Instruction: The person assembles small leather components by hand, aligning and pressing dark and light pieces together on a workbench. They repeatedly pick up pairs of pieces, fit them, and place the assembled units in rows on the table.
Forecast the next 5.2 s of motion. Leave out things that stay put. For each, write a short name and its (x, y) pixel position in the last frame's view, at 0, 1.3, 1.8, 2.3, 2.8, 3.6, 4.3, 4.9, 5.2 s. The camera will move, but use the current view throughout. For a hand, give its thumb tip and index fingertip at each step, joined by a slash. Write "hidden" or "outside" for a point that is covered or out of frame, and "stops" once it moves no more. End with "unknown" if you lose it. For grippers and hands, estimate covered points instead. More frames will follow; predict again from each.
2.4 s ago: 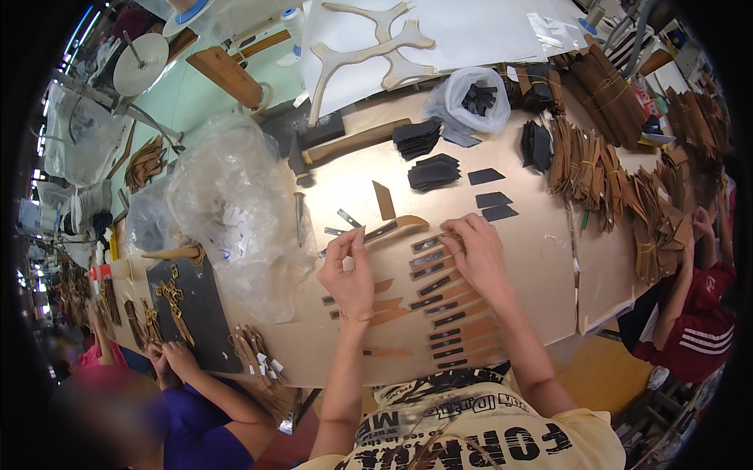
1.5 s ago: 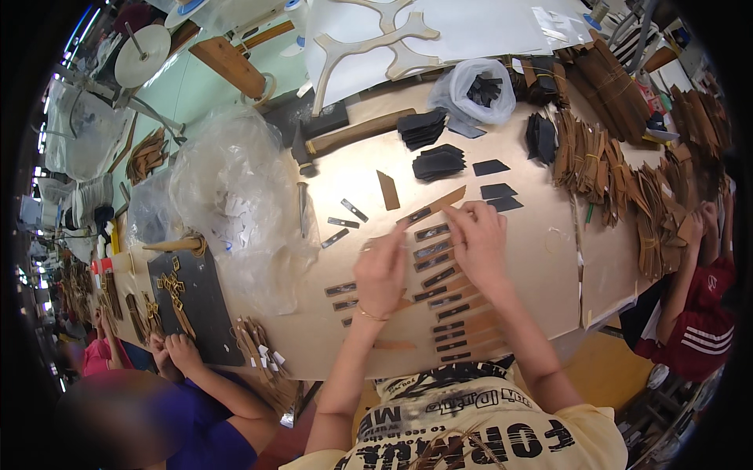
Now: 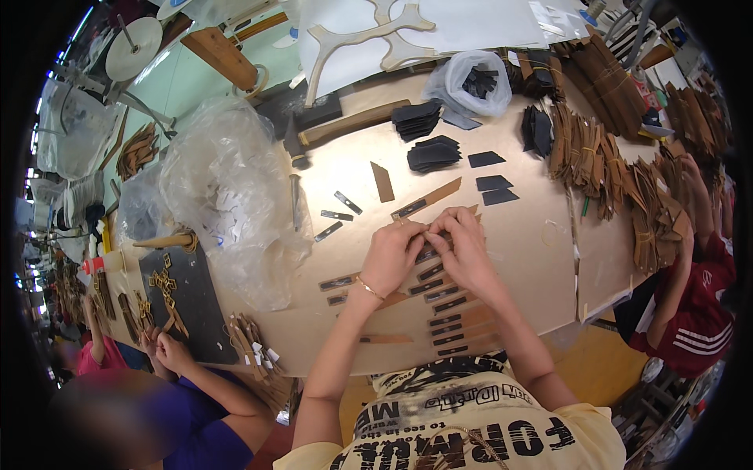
left hand: (421, 236)/(425, 227) (414, 257)/(425, 245) (418, 262)/(428, 244) (417, 260)/(429, 240) (415, 264)/(426, 239) (419, 259)/(426, 236) (418, 240)/(422, 237) (329, 231)/(338, 225) (381, 242)/(391, 256)
right hand: (431, 236)/(434, 230) (445, 236)/(450, 231) (444, 243)/(447, 238) (448, 233)/(452, 227) (443, 226)/(448, 220) (439, 231)/(444, 223) (435, 243)/(438, 236) (466, 242)/(471, 231) (491, 257)/(497, 248)

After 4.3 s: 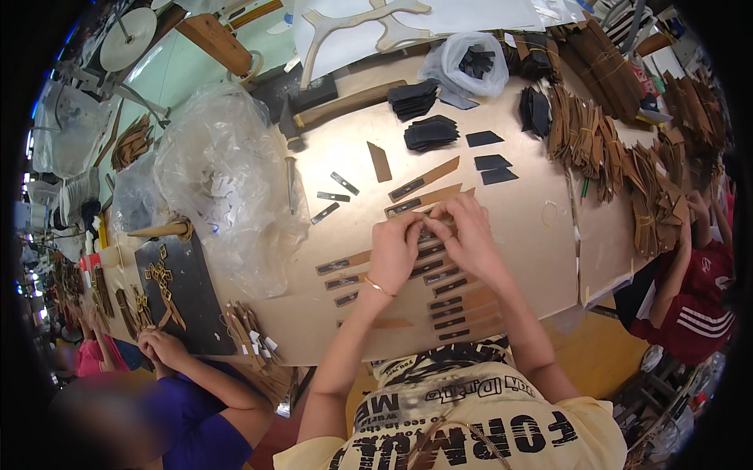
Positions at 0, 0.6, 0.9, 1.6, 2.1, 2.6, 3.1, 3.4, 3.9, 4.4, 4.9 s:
left hand: (416, 222)/(421, 218) (325, 214)/(335, 207) (378, 223)/(389, 237) (452, 241)/(457, 268) (447, 262)/(460, 269) (440, 258)/(450, 265) (562, 194)/(555, 170) (552, 181)/(544, 172) (599, 297)/(596, 292) (563, 304)/(571, 294) (579, 215)/(584, 197)
right hand: (433, 224)/(436, 217) (465, 223)/(470, 211) (490, 239)/(497, 229) (519, 255)/(520, 243) (560, 211)/(564, 204) (593, 233)/(613, 217) (575, 240)/(582, 223) (582, 260)/(584, 252) (588, 295)/(593, 292) (603, 300)/(606, 296) (586, 252)/(590, 252)

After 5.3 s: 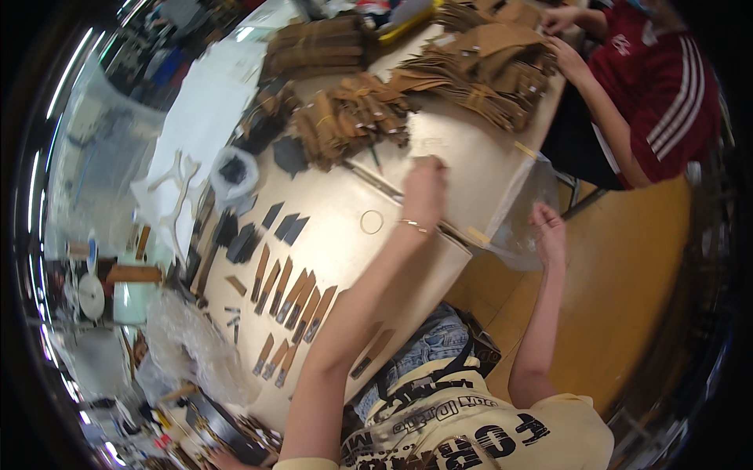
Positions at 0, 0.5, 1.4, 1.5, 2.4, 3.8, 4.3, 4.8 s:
small clear plastic bag: (521, 217) (535, 231) (502, 247) stops
left hand: (440, 173)/(442, 168) (363, 309)/(359, 298) (304, 310)/(298, 297) (303, 310)/(296, 298) (256, 333)/(263, 329) (336, 323)/(325, 315) (324, 324)/(322, 323) (273, 358)/(274, 355)
right hand: (527, 218)/(526, 211) (542, 216)/(549, 200) (332, 303)/(313, 291) (332, 303)/(312, 290) (336, 301)/(312, 291) (358, 313)/(333, 303) stops

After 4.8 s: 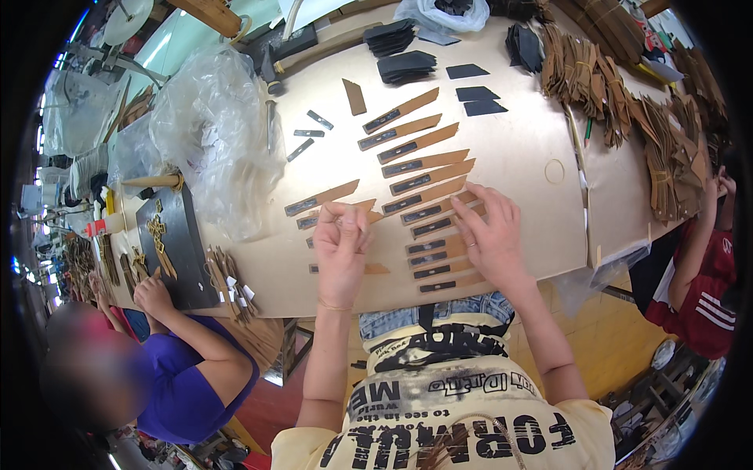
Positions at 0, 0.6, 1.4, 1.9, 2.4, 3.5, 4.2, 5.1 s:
left hand: (352, 214)/(354, 210) (425, 263)/(434, 242) (431, 258)/(434, 243) (426, 263)/(434, 243) (427, 257)/(430, 241) (435, 269)/(441, 251) (435, 273)/(442, 247) (327, 252)/(338, 274)
right hand: (468, 225)/(457, 201) (462, 258)/(457, 236) (466, 265)/(454, 243) (463, 270)/(453, 244) (462, 268)/(454, 245) (481, 267)/(465, 244) (474, 270)/(464, 248) (474, 270)/(464, 247)

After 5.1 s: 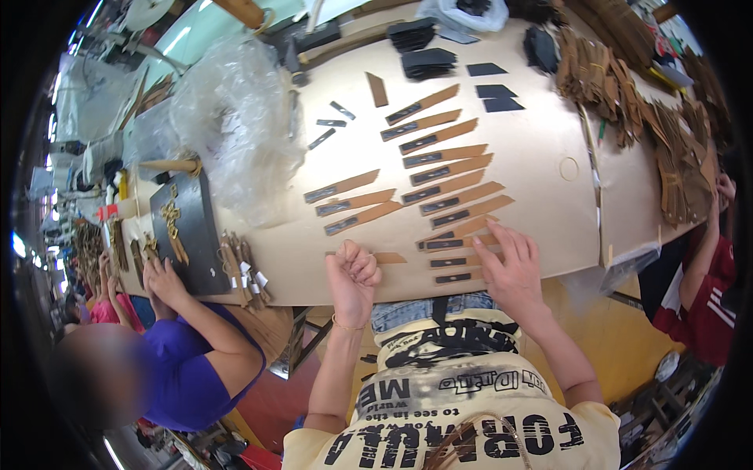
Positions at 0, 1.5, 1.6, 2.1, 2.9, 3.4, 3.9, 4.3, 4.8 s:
left hand: (344, 240)/(354, 263) (334, 202)/(335, 194) (339, 204)/(338, 191) (344, 217)/(344, 190) (340, 199)/(340, 193) (316, 202)/(311, 194) (334, 191)/(333, 189) (253, 213)/(258, 220) (355, 220)/(351, 218)
right hand: (489, 265)/(480, 241) (365, 224)/(361, 192) (364, 223)/(362, 191) (365, 224)/(363, 191) (365, 224)/(362, 190) (366, 225)/(363, 192) (365, 224)/(362, 190) (365, 226)/(362, 191) (382, 226)/(374, 199)

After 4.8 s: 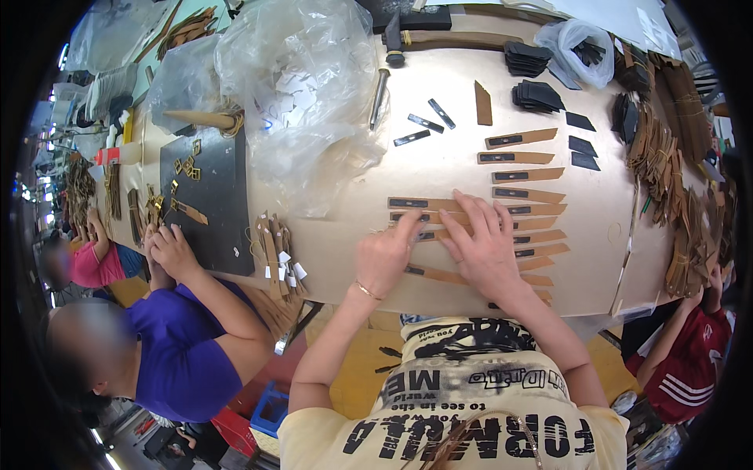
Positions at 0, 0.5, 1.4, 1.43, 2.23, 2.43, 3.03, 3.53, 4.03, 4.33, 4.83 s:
left hand: (416, 227)/(413, 224) (418, 233)/(426, 214) (308, 228)/(318, 236) (307, 232)/(318, 241) (426, 257)/(432, 231) (439, 243)/(441, 214) (441, 216)/(437, 218) (416, 245)/(416, 230) (424, 248)/(431, 223) (423, 245)/(430, 226) (421, 251)/(429, 225)
right hand: (446, 242)/(446, 214) (442, 244)/(444, 210) (443, 245)/(445, 213) (443, 244)/(445, 212) (453, 245)/(452, 237) (460, 233)/(459, 225) (507, 172)/(496, 149) (476, 245)/(453, 228) (463, 254)/(447, 228) stops

